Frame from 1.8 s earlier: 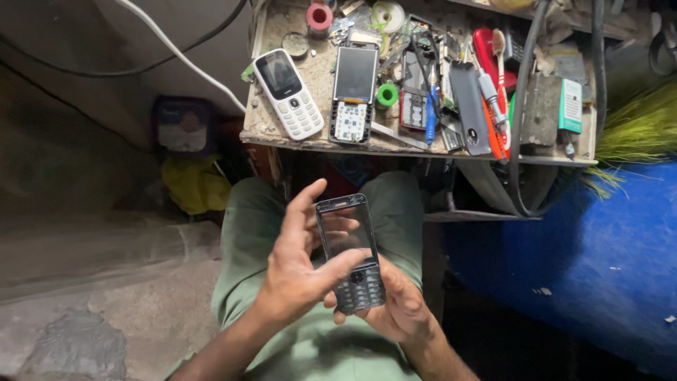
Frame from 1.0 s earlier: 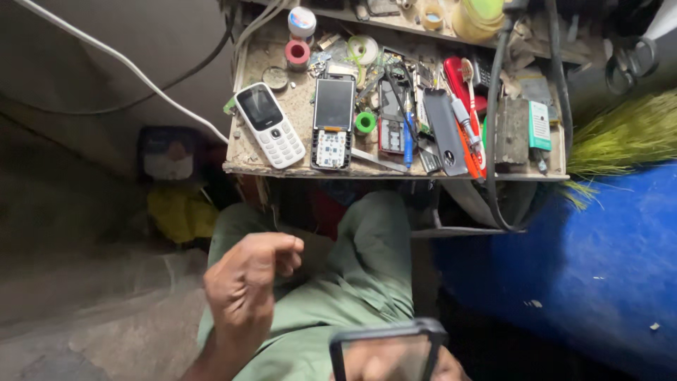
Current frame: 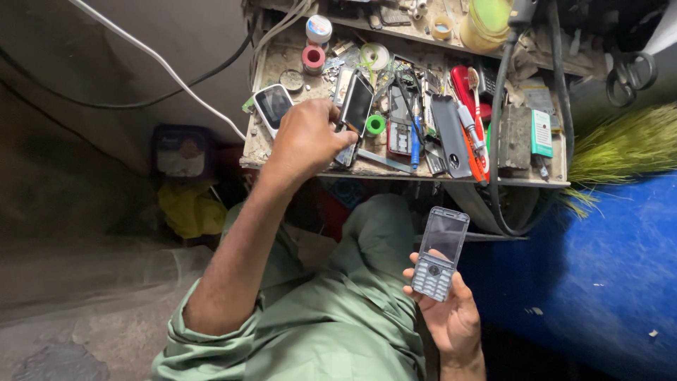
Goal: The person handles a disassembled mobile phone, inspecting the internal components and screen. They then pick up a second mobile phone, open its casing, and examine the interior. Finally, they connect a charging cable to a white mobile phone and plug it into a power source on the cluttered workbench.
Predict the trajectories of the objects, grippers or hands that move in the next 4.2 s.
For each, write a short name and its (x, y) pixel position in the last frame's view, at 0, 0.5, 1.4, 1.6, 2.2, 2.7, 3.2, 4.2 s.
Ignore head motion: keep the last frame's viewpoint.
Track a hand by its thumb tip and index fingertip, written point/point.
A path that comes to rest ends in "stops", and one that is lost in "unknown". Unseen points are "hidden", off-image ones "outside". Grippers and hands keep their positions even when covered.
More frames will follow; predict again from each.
dark phone front cover with keypad: (440, 254) (439, 257) (356, 188) (342, 201) (366, 175) (341, 179) (353, 193) (341, 178)
black opened phone body: (353, 116) (321, 202) (343, 288) (342, 290) (346, 265) (339, 278) (329, 267) (334, 276)
left hand: (354, 139)/(336, 124) (311, 216)/(320, 200) (347, 270)/(357, 261) (348, 268)/(355, 261) (344, 265)/(352, 249) (340, 261)/(350, 246) (324, 242)/(343, 235) (333, 253)/(345, 240)
right hand: (459, 274)/(431, 252) (461, 278)/(430, 254) (380, 224)/(345, 185) (365, 239)/(337, 196) (383, 211)/(363, 166) (360, 223)/(335, 177) (372, 229)/(346, 187) (350, 229)/(333, 177)

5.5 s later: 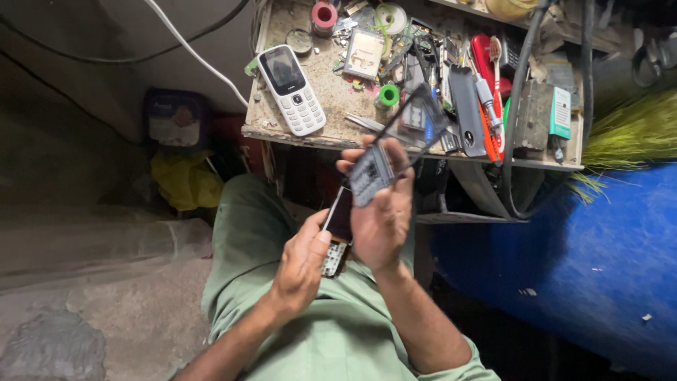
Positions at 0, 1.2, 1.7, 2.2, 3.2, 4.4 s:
dark phone front cover with keypad: (392, 148) (381, 150) (367, 149) (430, 185) (374, 249) (275, 293)
black opened phone body: (338, 231) (337, 257) (334, 261) (326, 229) (309, 216) (296, 216)
left hand: (325, 231)/(339, 214) (329, 239)/(340, 220) (326, 238)/(337, 218) (292, 233)/(325, 205) (279, 205)/(328, 204) (261, 227)/(319, 203)
right hand: (385, 193)/(390, 139) (370, 203)/(378, 145) (366, 201)/(369, 142) (427, 218)/(419, 180) (368, 291)/(359, 230) (295, 317)/(302, 257)

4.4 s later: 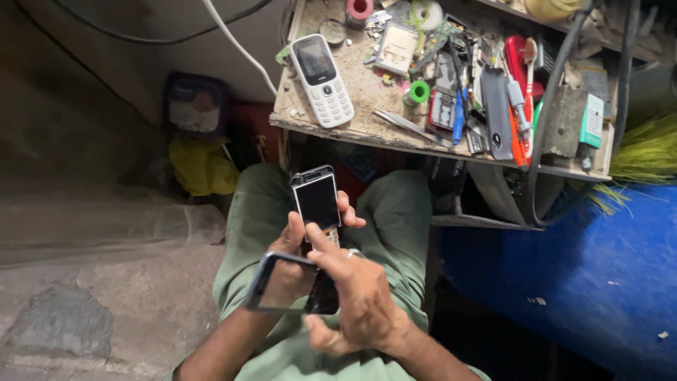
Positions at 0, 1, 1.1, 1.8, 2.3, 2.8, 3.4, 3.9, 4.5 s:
dark phone front cover with keypad: (294, 285) (294, 287) (318, 272) (416, 213) (434, 228) (339, 219) (328, 223) (321, 232) (325, 233)
black opened phone body: (318, 210) (322, 209) (323, 212) (323, 213) (336, 233) (337, 223) (327, 225) (321, 235) (325, 234)
left hand: (285, 218)/(341, 198) (288, 212)/(346, 198) (288, 212)/(350, 202) (282, 200)/(338, 179) (290, 230)/(354, 199) (303, 221)/(345, 188) (335, 223)/(312, 174) (339, 215)/(311, 181) (297, 200)/(308, 188)
right hand: (312, 310)/(324, 250) (315, 313)/(329, 250) (321, 304)/(339, 243) (420, 246)/(403, 201) (421, 275)/(431, 219) (333, 259)/(370, 207) (334, 259)/(357, 218) (339, 255)/(338, 236) (356, 249)/(342, 233)

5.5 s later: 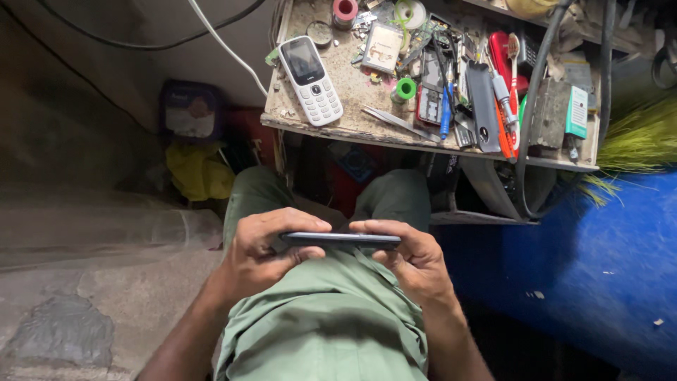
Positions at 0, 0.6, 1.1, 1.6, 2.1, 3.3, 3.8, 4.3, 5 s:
dark phone front cover with keypad: (341, 237) (343, 238) (334, 216) (342, 195) (332, 212) hidden hidden hidden hidden
black opened phone body: (341, 242) (343, 244) (335, 228) (335, 211) (343, 210) (328, 217) (311, 202) (314, 205) (391, 90)
left hand: (321, 254)/(321, 227) (330, 254)/(336, 232) (320, 248)/(317, 199) (324, 224)/(327, 207) (335, 228)/(339, 216) (327, 226)/(330, 213) (307, 217)/(310, 195) (312, 219)/(315, 198) (396, 93)/(379, 47)
right hand: (380, 256)/(368, 224) (371, 249)/(362, 229) (373, 240)/(363, 226) (364, 243)/(351, 226) (379, 238)/(348, 241) (352, 264)/(336, 255) (465, 278)/(465, 304) (420, 331)/(428, 335) (483, 272)/(479, 257)

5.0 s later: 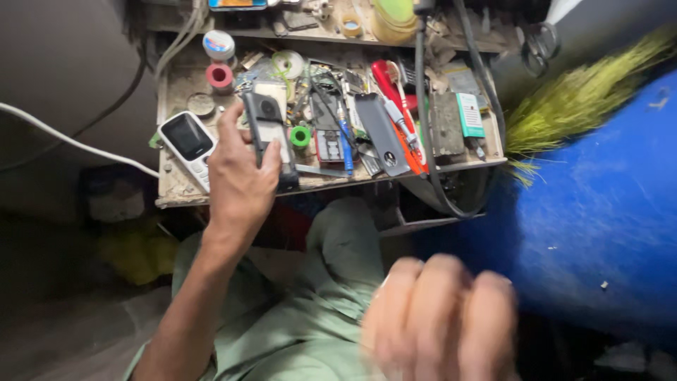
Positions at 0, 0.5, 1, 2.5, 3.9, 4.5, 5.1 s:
black opened phone body: (271, 140) (250, 150) stops
green and white phone battery: (470, 115) (466, 95) (356, 260) hidden (201, 281) (277, 301) (284, 308)
bunch of white charging cables: hidden hidden hidden (224, 233) (275, 339) (262, 326) (271, 308)
left hand: (275, 142)/(242, 104) (224, 175)/(207, 157) (269, 325)/(264, 283) (227, 220)/(225, 217) (225, 273)/(213, 262) (303, 303)/(305, 289) (310, 313)/(313, 298)
right hand: (367, 319)/(367, 300) (461, 112)/(478, 98) (373, 272)/(374, 259) (329, 280)/(324, 275) (292, 315)/(284, 316) (292, 330)/(289, 324) (357, 273)/(345, 252)

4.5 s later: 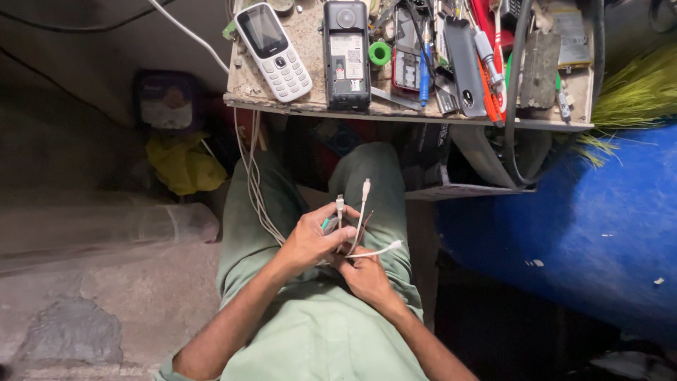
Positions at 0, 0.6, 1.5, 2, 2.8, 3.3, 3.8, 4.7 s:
white keypad phone: (273, 53) (273, 53) (273, 53) (273, 53) (273, 53) (273, 53) (273, 53) (296, 45)
green and white phone battery: (328, 224) (332, 233) (226, 99) (277, 163) (336, 236) (311, 217) hidden hidden
bunch of white charging cables: (307, 246) (319, 231) (328, 232) (312, 219) (350, 238) (341, 233) (319, 226) (322, 225)
left hand: (353, 232)/(356, 220) (357, 243)/(360, 232) (254, 83)/(239, 86) (404, 233)/(408, 218) (360, 234)/(354, 236) (333, 215)/(333, 202) (283, 82)/(245, 47) (322, 65)/(266, 37)
right hand: (331, 258)/(328, 253) (409, 218)/(398, 197) (415, 223)/(411, 200) (401, 233)/(404, 211) (414, 236)/(408, 212) (431, 234)/(408, 218) (400, 228)/(393, 204) (397, 221)/(387, 205)

